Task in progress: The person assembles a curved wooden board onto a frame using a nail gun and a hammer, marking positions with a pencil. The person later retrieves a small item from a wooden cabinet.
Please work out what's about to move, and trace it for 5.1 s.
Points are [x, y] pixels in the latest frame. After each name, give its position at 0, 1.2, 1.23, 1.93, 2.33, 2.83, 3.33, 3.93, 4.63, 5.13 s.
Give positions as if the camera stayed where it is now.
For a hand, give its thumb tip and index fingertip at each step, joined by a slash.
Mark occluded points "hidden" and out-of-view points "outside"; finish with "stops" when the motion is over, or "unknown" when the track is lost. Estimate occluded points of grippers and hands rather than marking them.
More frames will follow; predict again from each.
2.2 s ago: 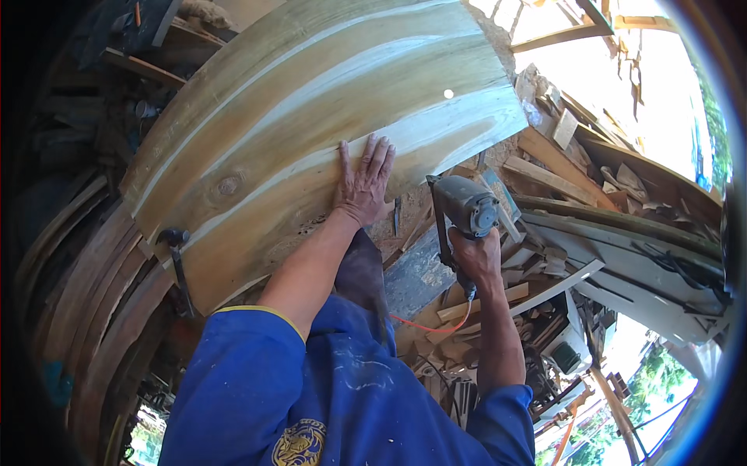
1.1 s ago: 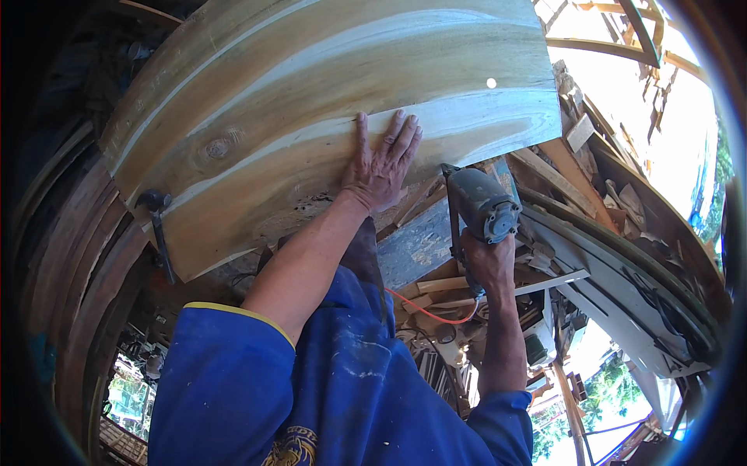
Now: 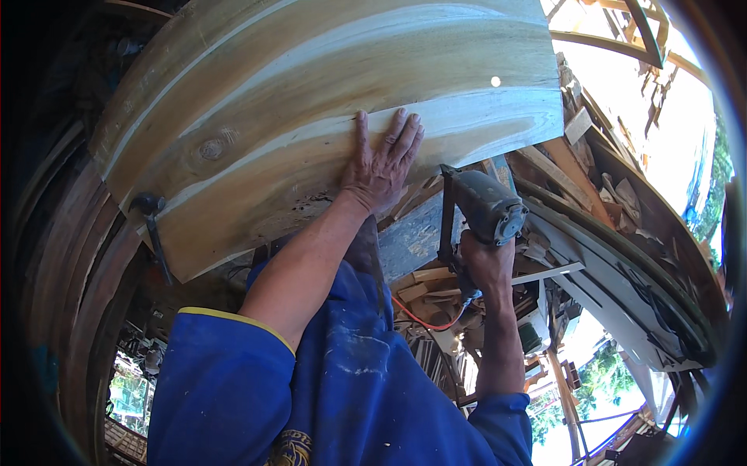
blue and grey pneumatic nail gun: [481, 217] [436, 228] [433, 226] [420, 221] [426, 225] stops
wooden frame with striped board panels: [324, 116] [324, 116] [324, 116] [407, 66] [404, 63] [391, 44] [381, 35] [376, 42] [361, 33] [315, 54]
right hand: [469, 235]/[473, 215] [422, 234]/[448, 235] [419, 233]/[445, 233] [407, 230]/[435, 233] [415, 233]/[442, 238] [496, 168]/[509, 169] [494, 165]/[502, 162] [494, 163]/[502, 161] [362, 169]/[364, 160] [396, 206]/[399, 198]

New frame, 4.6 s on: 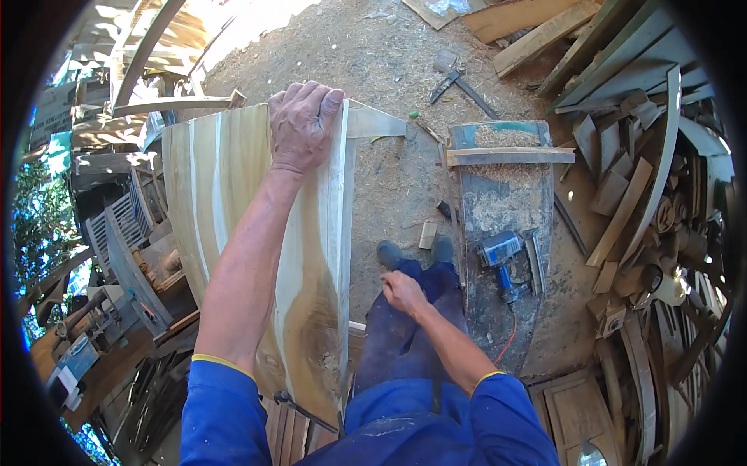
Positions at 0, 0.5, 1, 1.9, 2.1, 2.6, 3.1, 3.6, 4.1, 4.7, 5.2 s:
claw hammer with dark handle: [301, 410] [294, 415] [287, 419] [178, 368] [183, 184] [428, 29] outside outside [430, 0] [400, 68] [450, 103]
wooden frame with striped board panels: [263, 239] [280, 259] [280, 259] [280, 259] [280, 259] [303, 239] [308, 239] [308, 238] [308, 237] [308, 238] [301, 237]
left hand: [345, 92]/[339, 97] [285, 195]/[260, 170] [294, 392]/[285, 390] [205, 334]/[210, 313] [217, 212]/[218, 179] [329, 100]/[313, 113] [328, 95]/[313, 109] [327, 92]/[316, 109] [327, 89]/[318, 110] [324, 91]/[314, 110] [320, 82]/[315, 101]
right hand: [388, 284]/[385, 274] [438, 284]/[437, 274] [445, 268]/[441, 254] [234, 362]/[227, 338] [227, 185]/[243, 175] [434, 38]/[438, 46] [419, 2]/[423, 10] [425, 10]/[428, 18] [424, 36]/[433, 35] [415, 89]/[418, 75] [459, 109]/[457, 106]

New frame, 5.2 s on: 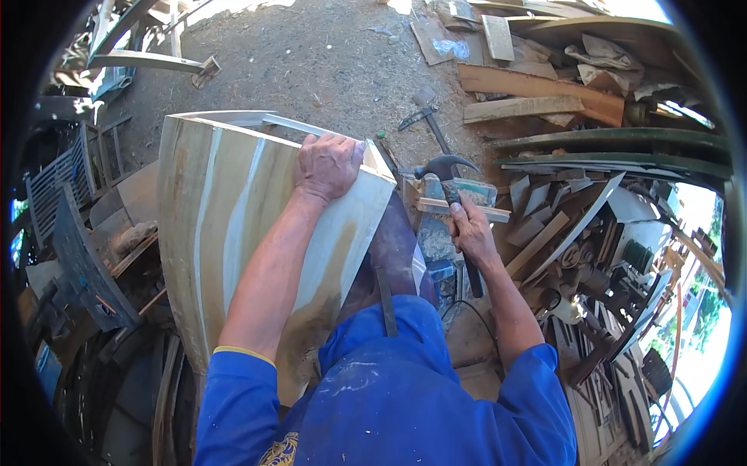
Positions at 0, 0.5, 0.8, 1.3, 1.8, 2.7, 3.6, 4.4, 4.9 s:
blue and grey pneumatic nail gun: [444, 277] [444, 277] [444, 277] [444, 277] [444, 277] [444, 277] [437, 276] [494, 266] [507, 165]
claw hammer with dark handle: [454, 203] [435, 180] [430, 179] [460, 229] [439, 245] [374, 258] stops
wooden frame with striped board panels: [266, 239] [263, 236] [258, 242] [248, 245] [243, 244] [246, 250] [249, 248] [263, 231] [266, 230]
left hand: [362, 146]/[349, 156] [359, 144]/[346, 153] [359, 148]/[345, 158] [347, 137]/[331, 142] [344, 130]/[326, 134] [351, 141]/[340, 147] [349, 140]/[337, 145] [358, 143]/[345, 153] [364, 146]/[350, 157]
right hand: [456, 204]/[450, 193] [442, 183]/[438, 161] [434, 188]/[432, 165] [455, 222]/[454, 226] [443, 239]/[454, 241] [366, 191]/[382, 173] [429, 298]/[439, 295] [484, 275]/[486, 278] [497, 183]/[500, 177]

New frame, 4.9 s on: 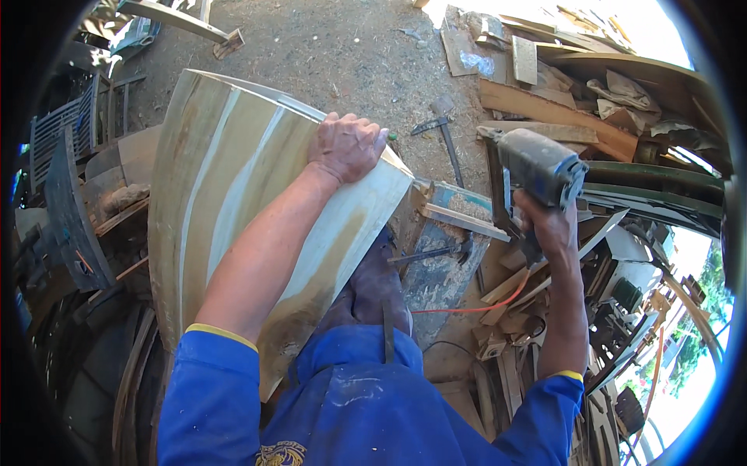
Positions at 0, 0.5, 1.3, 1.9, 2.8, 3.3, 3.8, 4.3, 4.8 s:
blue and grey pneumatic nail gun: [533, 177] [445, 261] [439, 258] [425, 260] [457, 240] [447, 248] [453, 245] [469, 227] [466, 220]
right hand: [520, 194]/[523, 189] [446, 284]/[448, 252] [432, 282]/[432, 255] [433, 284]/[433, 241] [444, 268]/[447, 240] [434, 279]/[437, 240] [434, 274]/[444, 244] [450, 256]/[452, 229] [449, 247]/[449, 227]

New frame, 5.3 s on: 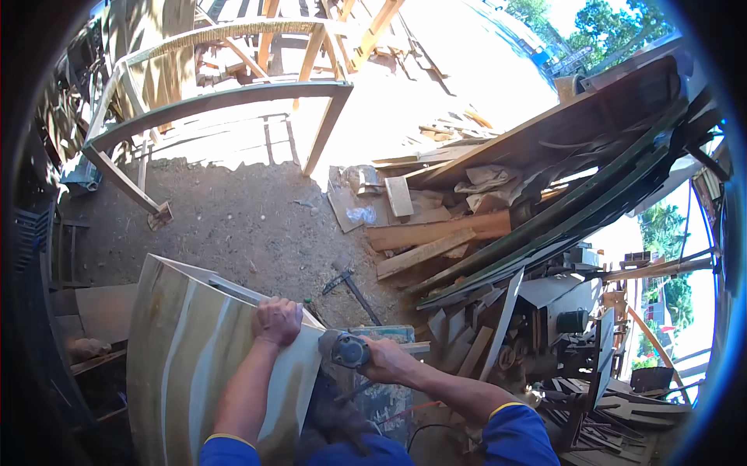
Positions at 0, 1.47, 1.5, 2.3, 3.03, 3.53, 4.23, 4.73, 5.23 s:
blue and grey pneumatic nail gun: [347, 351] [343, 341] [342, 340] [341, 339] [396, 401] [356, 412] stops
wooden frame with striped board panels: [222, 361] [224, 373] [223, 373] [221, 375] [236, 378] [226, 386] [236, 394] [235, 388] [237, 382]
black pencil: hidden hidden hidden hidden hidden hidden [367, 409] [348, 381] [349, 376]
left hand: [302, 307]/[294, 314] [255, 289]/[245, 302] [255, 288]/[246, 302] [258, 287]/[248, 299] [253, 282]/[243, 292] [253, 276]/[240, 285] [250, 278]/[240, 282] [250, 283]/[239, 286] [256, 278]/[246, 283]
right hand: [358, 364]/[357, 344] [357, 343]/[337, 330] [356, 344]/[337, 329] [362, 352]/[342, 322] [390, 415]/[407, 402] [449, 402]/[452, 377] [338, 424]/[334, 416] [323, 378]/[326, 372] [325, 374]/[328, 369]

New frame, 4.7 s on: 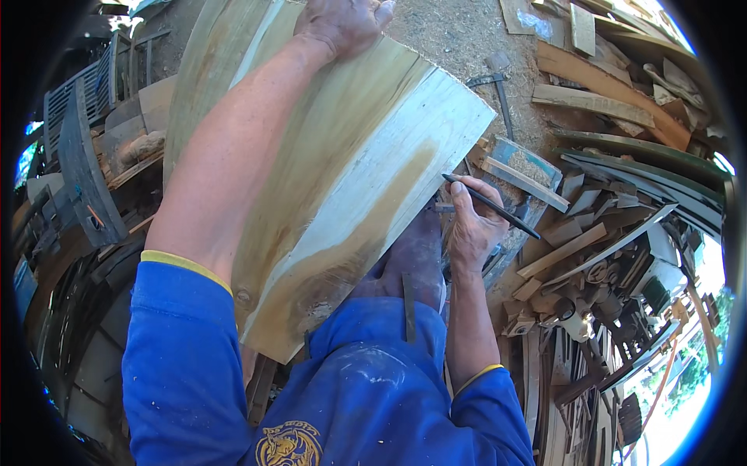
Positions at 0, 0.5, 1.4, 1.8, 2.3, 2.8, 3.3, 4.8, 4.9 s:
black pencil: [491, 206] [494, 199] outside outside outside outside outside [491, 54] [500, 61]
left hand: [385, 15]/[364, 21] [398, 10]/[377, 20] [295, 71]/[262, 62] [302, 70]/[270, 66] [300, 70]/[268, 64] [300, 69]/[267, 62] [299, 70]/[265, 61] [292, 65]/[262, 60] unknown
right hand: [457, 186]/[466, 179] [462, 182]/[468, 176] outside outside outside outside outside [473, 84]/[476, 83] [483, 91]/[484, 90]

